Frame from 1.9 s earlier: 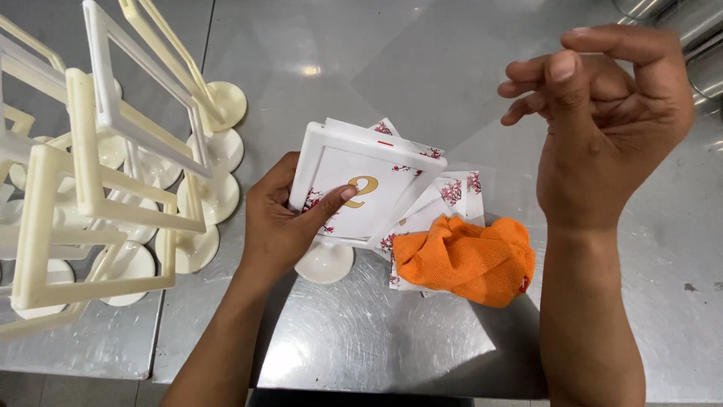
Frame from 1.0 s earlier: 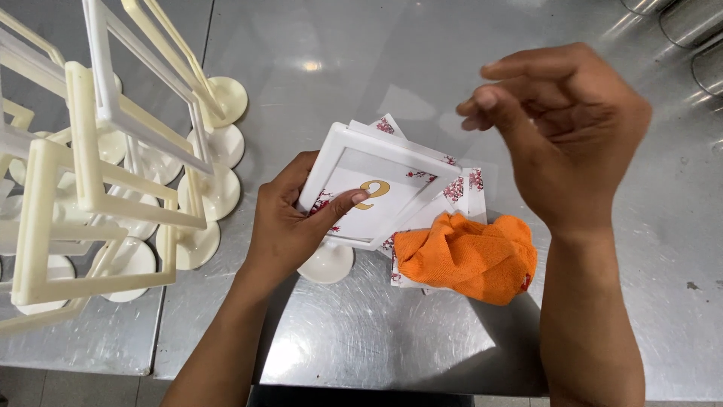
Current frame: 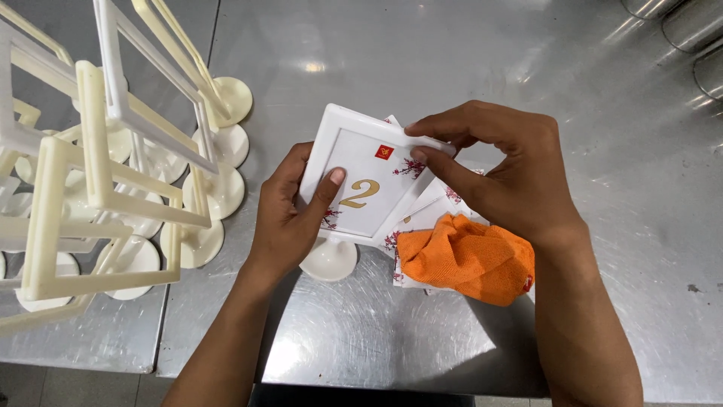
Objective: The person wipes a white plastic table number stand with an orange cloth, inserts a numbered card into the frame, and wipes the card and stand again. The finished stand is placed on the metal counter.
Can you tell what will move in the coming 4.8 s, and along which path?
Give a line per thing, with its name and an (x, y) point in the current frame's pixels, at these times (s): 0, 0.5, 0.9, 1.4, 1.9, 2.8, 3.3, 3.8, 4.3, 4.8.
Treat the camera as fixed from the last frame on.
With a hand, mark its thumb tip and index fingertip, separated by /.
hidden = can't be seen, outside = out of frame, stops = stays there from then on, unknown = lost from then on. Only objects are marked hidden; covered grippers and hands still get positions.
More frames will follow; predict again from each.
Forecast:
white table number stand with number 2 card: (364, 185) (354, 167) (354, 165) (348, 180) (361, 197) (333, 153) (316, 144) (359, 168) (383, 207) (383, 200)
orange cloth: (468, 259) (457, 260) (457, 217) (378, 120) (384, 129) (420, 184) (411, 205) (382, 189) (416, 142) (399, 138)
left hand: (339, 171)/(340, 150) (332, 165)/(331, 127) (310, 142)/(333, 122) (286, 144)/(342, 122) (278, 161)/(363, 138) (267, 148)/(314, 125) (270, 144)/(283, 113) (252, 154)/(339, 145) (293, 158)/(370, 164) (291, 151)/(388, 171)
right hand: (416, 151)/(412, 129) (458, 273)/(445, 206) (479, 164)/(461, 164) (351, 187)/(358, 118) (377, 184)/(347, 127) (424, 215)/(437, 170) (397, 238)/(383, 218) (375, 212)/(358, 190) (383, 194)/(371, 156) (386, 172)/(363, 135)

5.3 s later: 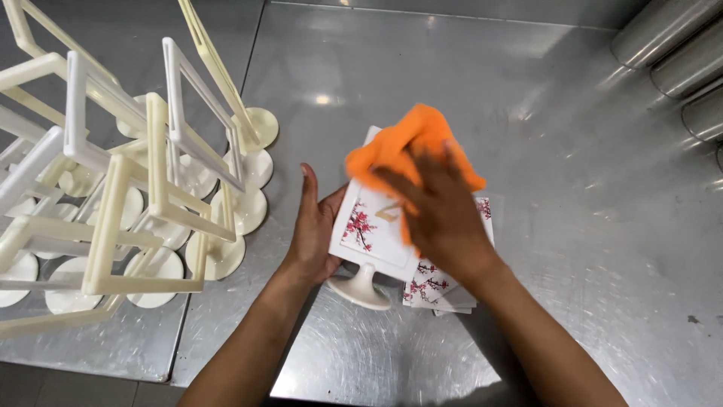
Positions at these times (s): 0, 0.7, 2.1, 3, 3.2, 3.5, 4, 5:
white table number stand with number 2 card: (386, 210) (387, 203) (422, 165) (397, 223) (398, 229) (415, 210) (403, 201) (428, 174)
orange cloth: (411, 156) (420, 148) (489, 166) (551, 114) (471, 162) (500, 122) (475, 139) (504, 120)
left hand: (305, 168)/(384, 175) (303, 164)/(381, 172) (443, 294)/(372, 158) (382, 316)/(434, 257) (380, 309)/(427, 255) (388, 286)/(404, 226) (373, 283)/(386, 237) (374, 224)/(381, 167)
right hand: (407, 194)/(379, 170) (438, 183)/(395, 147) (454, 183)/(509, 134) (556, 162)/(555, 128) (507, 178)/(494, 176) (525, 136)/(524, 151) (480, 150)/(481, 137) (457, 158)/(514, 105)

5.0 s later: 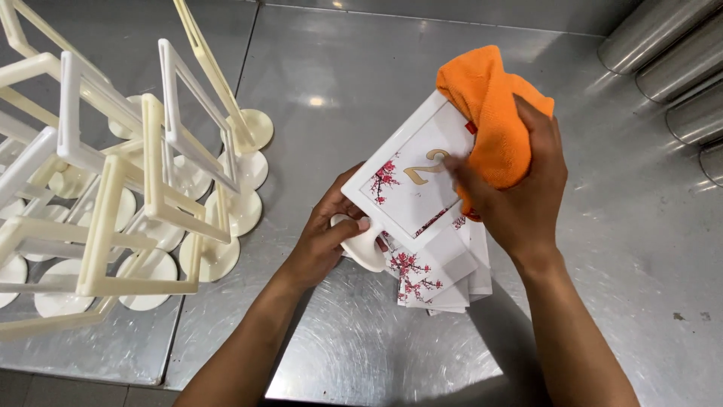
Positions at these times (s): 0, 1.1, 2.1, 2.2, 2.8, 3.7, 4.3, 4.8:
white table number stand with number 2 card: (420, 172) (415, 154) (387, 141) (396, 144) (376, 162) (416, 190) (394, 182) (354, 150)
orange cloth: (493, 120) (377, 176) (459, 161) (472, 152) (440, 170) (408, 194) (476, 148) (371, 229)
left hand: (367, 221)/(374, 166) (352, 219)/(361, 184) (324, 216)/(354, 160) (345, 230)/(364, 175) (362, 191)/(378, 197) (383, 244)/(393, 240) (377, 218)/(382, 232) (343, 184)/(361, 183)
right hand: (447, 157)/(502, 105) (373, 233)/(348, 204) (465, 170)/(482, 149) (492, 146)/(504, 125) (455, 166)/(467, 149) (392, 221)/(392, 190) (464, 158)/(472, 138) (370, 263)/(356, 233)

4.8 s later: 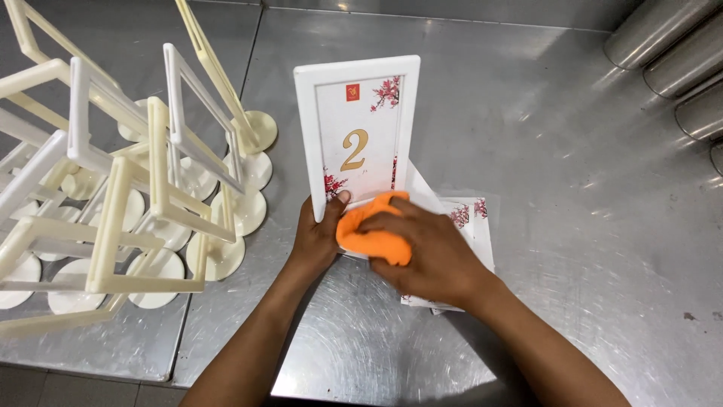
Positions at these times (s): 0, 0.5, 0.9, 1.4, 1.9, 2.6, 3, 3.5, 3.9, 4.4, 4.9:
white table number stand with number 2 card: (357, 151) (356, 153) (362, 159) (378, 163) (388, 148) (384, 129) (464, 34) outside outside (536, 0) (536, 0)
orange cloth: (375, 230) (381, 235) (456, 225) (456, 212) (470, 205) (452, 230) (452, 230) (452, 230) (452, 230) (452, 230) (446, 225)
left hand: (347, 185)/(364, 184) (343, 186)/(359, 187) (350, 191)/(361, 195) (360, 201)/(363, 179) (341, 180)/(343, 154) (337, 177)/(335, 148) (329, 180)/(331, 159) (331, 182)/(337, 167) stops
right hand: (374, 263)/(359, 234) (381, 265)/(360, 245) (440, 242)/(419, 225) (413, 189)/(409, 173) (455, 157)/(443, 164) (424, 175)/(417, 162) (489, 92)/(488, 84) (531, 34)/(524, 19) (554, 36)/(549, 30) (551, 55)/(591, 26) (448, 264)/(453, 205)

